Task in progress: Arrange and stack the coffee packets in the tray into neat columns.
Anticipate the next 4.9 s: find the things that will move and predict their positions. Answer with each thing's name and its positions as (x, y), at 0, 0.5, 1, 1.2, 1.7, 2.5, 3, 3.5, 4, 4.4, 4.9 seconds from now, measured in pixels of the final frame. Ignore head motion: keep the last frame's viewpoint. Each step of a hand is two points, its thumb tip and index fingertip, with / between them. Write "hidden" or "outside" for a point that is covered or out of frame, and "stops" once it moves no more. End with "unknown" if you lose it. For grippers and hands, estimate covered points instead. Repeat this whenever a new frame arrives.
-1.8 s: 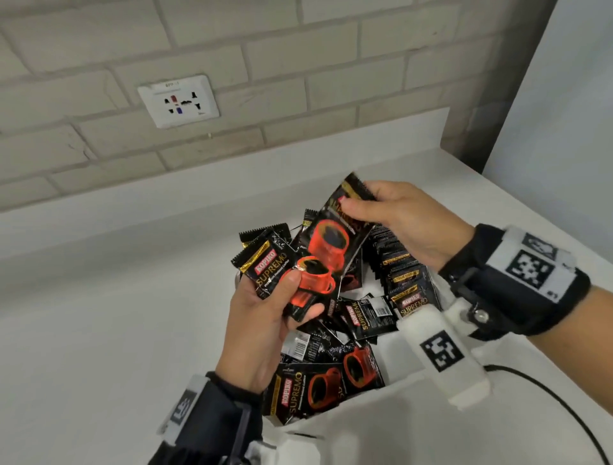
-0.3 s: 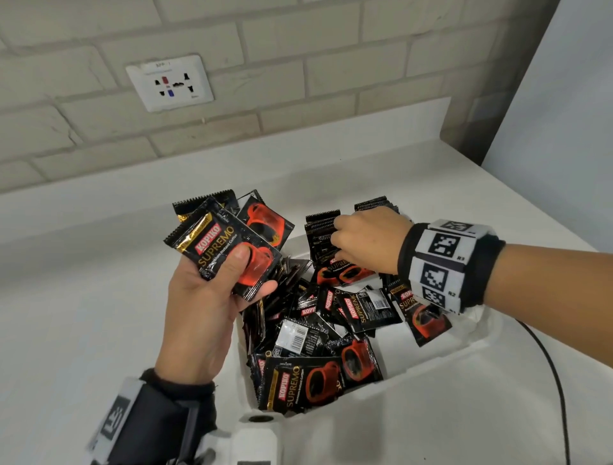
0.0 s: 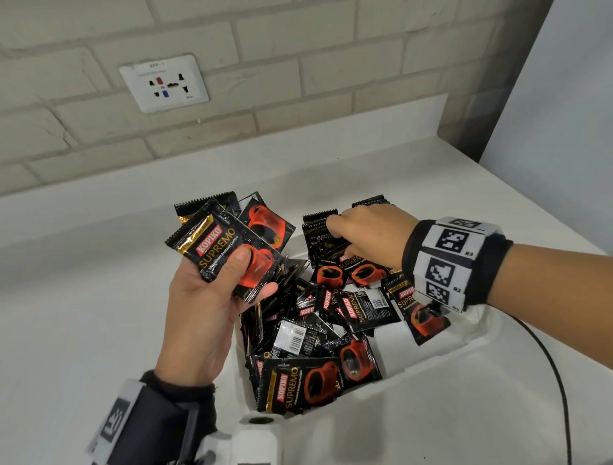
black and red coffee packet: (363, 270) (341, 270) (343, 275) stops
bunch of black coffee packets: (228, 246) (227, 249) (247, 252) (268, 251) (278, 257) (256, 242) (251, 243) (246, 246) (248, 234) (230, 205) (174, 214)
small stack of black coffee packets: (265, 223) (265, 228) (282, 232) (302, 232) (329, 238) (301, 238) (306, 246) (337, 246) (315, 239) (300, 213) (344, 237)
left hand: (247, 252)/(238, 226) (248, 261)/(237, 227) (263, 260)/(256, 235) (287, 262)/(276, 237) (293, 263)/(288, 244) (242, 234)/(275, 218) (277, 244)/(274, 224) (269, 240)/(273, 236) (305, 258)/(293, 231) (285, 234)/(277, 206) (210, 217)/(206, 201)
right hand: (338, 245)/(330, 228) (345, 248)/(348, 250) (349, 238)/(348, 227) (319, 221)/(331, 220) (326, 247)/(329, 238) (296, 259)/(304, 237) (304, 255)/(309, 186) (324, 264)/(325, 223) (317, 244)/(328, 201) (295, 197)/(284, 155) (345, 228)/(346, 217)

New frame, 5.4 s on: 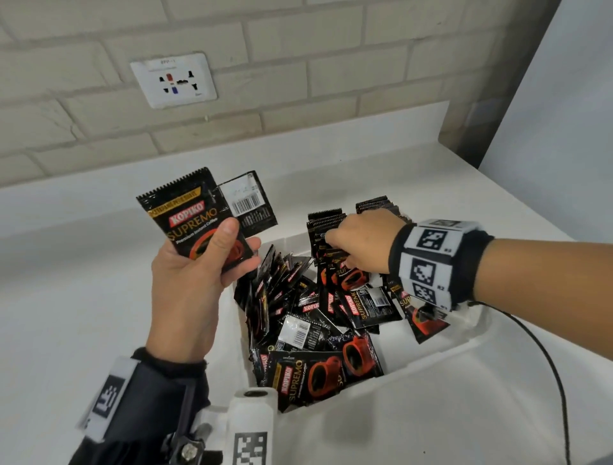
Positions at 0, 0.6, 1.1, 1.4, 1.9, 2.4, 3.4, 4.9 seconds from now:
bunch of black coffee packets: (199, 219) (238, 234) (299, 243) (308, 247) (320, 247) (352, 245) (377, 249) (364, 271)
small stack of black coffee packets: (350, 271) (357, 270) (369, 272) (369, 272) (369, 272) (369, 272) (369, 272) hidden
left hand: (231, 223)/(228, 204) (252, 231)/(261, 230) (302, 243)/(314, 243) (309, 241)/(322, 234) (325, 246)/(338, 231) (344, 238)/(356, 226) (331, 277)/(330, 242) (362, 330)/(347, 300)
right hand: (341, 252)/(337, 243) (342, 251)/(341, 218) (334, 237)/(329, 226) (364, 232)/(347, 228) (359, 273)/(321, 259) (346, 235)/(317, 188) (373, 251)/(375, 234) (353, 254)/(349, 246)

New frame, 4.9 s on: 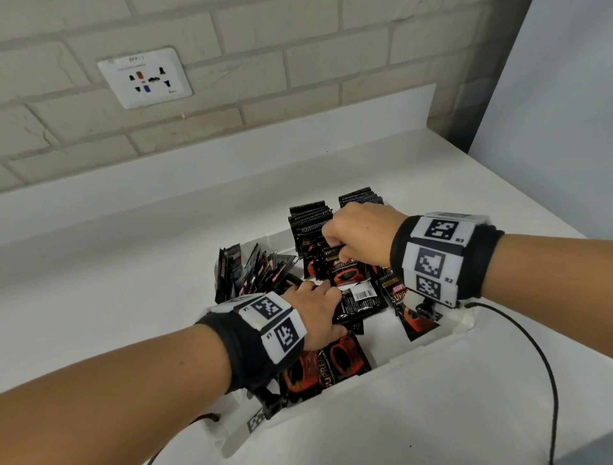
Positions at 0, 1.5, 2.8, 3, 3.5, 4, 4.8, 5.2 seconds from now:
bunch of black coffee packets: (347, 267) (337, 276) (329, 280) stops
fanned bunch of black coffee packets: (359, 300) (333, 330) (302, 301) (304, 307) (298, 287) (316, 274) (378, 317) (407, 319)
handful of loose black coffee packets: (247, 270) (247, 270) (247, 270) (247, 270) (247, 270) (247, 270) (247, 270) (264, 271)
left hand: (348, 326)/(333, 295) (300, 317)/(292, 310) (293, 323)/(271, 309) (290, 330)/(282, 321) (285, 310)/(293, 287) (300, 295)/(286, 256) (292, 268)/(264, 232) (292, 287)/(236, 227)
right hand: (335, 250)/(331, 241) (325, 265)/(322, 251) (282, 372)/(279, 258) (295, 315)/(277, 290) (296, 310)/(291, 273) (329, 281)/(305, 260) (364, 351)/(345, 295) (395, 358)/(385, 297)

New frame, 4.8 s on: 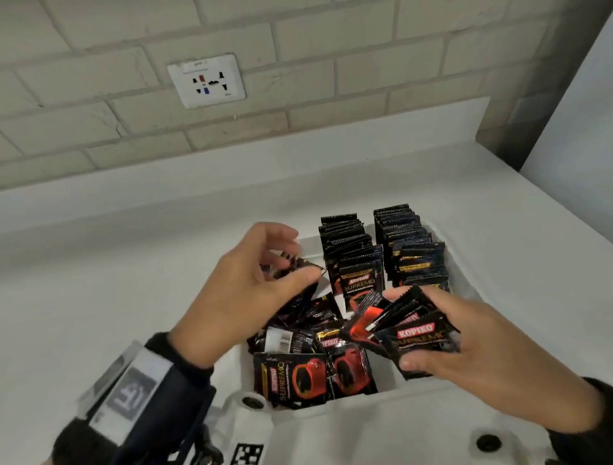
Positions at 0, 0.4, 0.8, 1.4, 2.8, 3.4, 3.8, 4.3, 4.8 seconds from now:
fanned bunch of black coffee packets: (407, 328) (437, 335) (444, 332) (445, 331) (417, 355) (378, 379) (431, 330) (470, 310) (476, 312)
handful of loose black coffee packets: (297, 273) (298, 269) (291, 264) (277, 266) (322, 353) (314, 377) stops
loose cluster of black coffee packets: hidden hidden hidden hidden (298, 282) (297, 296) (297, 284) (312, 286) (290, 298)
black and red coffee packet: hidden hidden hidden hidden hidden (322, 430) (329, 464) stops
left hand: (327, 269)/(303, 232) (322, 289)/(274, 225) (299, 274)/(277, 222) (262, 264)/(258, 253) (314, 352)/(344, 305) (313, 346)/(326, 271) (309, 294)/(318, 276) (336, 290)/(304, 281) (299, 271)/(293, 262)
right hand: (389, 360)/(375, 302) (420, 372)/(417, 308) (427, 370)/(425, 301) (428, 368)/(424, 307) (423, 403)/(386, 337) (365, 400)/(336, 332) (421, 361)/(395, 314) (440, 340)/(442, 306) (505, 365)/(442, 306)

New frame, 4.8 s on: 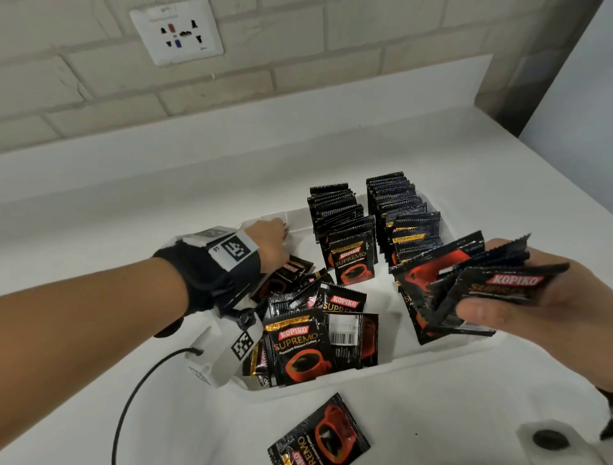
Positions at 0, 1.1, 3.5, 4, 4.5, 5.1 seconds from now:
fanned bunch of black coffee packets: (479, 286) (426, 344) hidden hidden hidden (424, 262)
loose cluster of black coffee packets: (280, 273) (257, 318) (256, 325) stops
left hand: (287, 245)/(281, 235) (246, 319)/(273, 286) unknown
right hand: (513, 345)/(440, 279) (417, 421)/(389, 329) unknown

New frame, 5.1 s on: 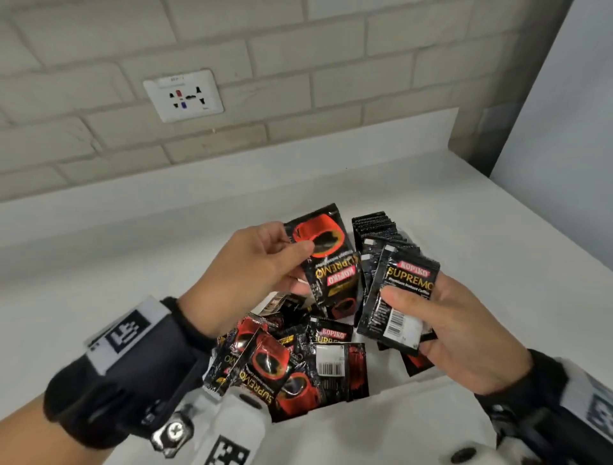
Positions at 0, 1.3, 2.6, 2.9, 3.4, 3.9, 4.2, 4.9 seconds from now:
fanned bunch of black coffee packets: (398, 295) (414, 261) (416, 264) (386, 271) (384, 277) (385, 279) (414, 265) (430, 284)
black and red coffee packet: (325, 251) (252, 225) (270, 269) (270, 269) (270, 269) (270, 269) (270, 269) hidden
black and red coffee packet: hidden hidden hidden (343, 267) (338, 263) (341, 260) (296, 212) (275, 265)
left hand: (314, 246)/(313, 253) (245, 208)/(244, 210) (273, 212)/(262, 205) (341, 253)/(340, 250) (335, 249)/(337, 239) (334, 230)/(355, 215) (278, 200)/(281, 193) (267, 250)/(268, 244)
right hand: (391, 300)/(368, 276) (394, 274)/(388, 254) (393, 276)/(387, 255) (375, 275)/(355, 246) (373, 278)/(354, 258) (392, 293)/(350, 258) (417, 271)/(386, 240) (443, 297)/(415, 271)

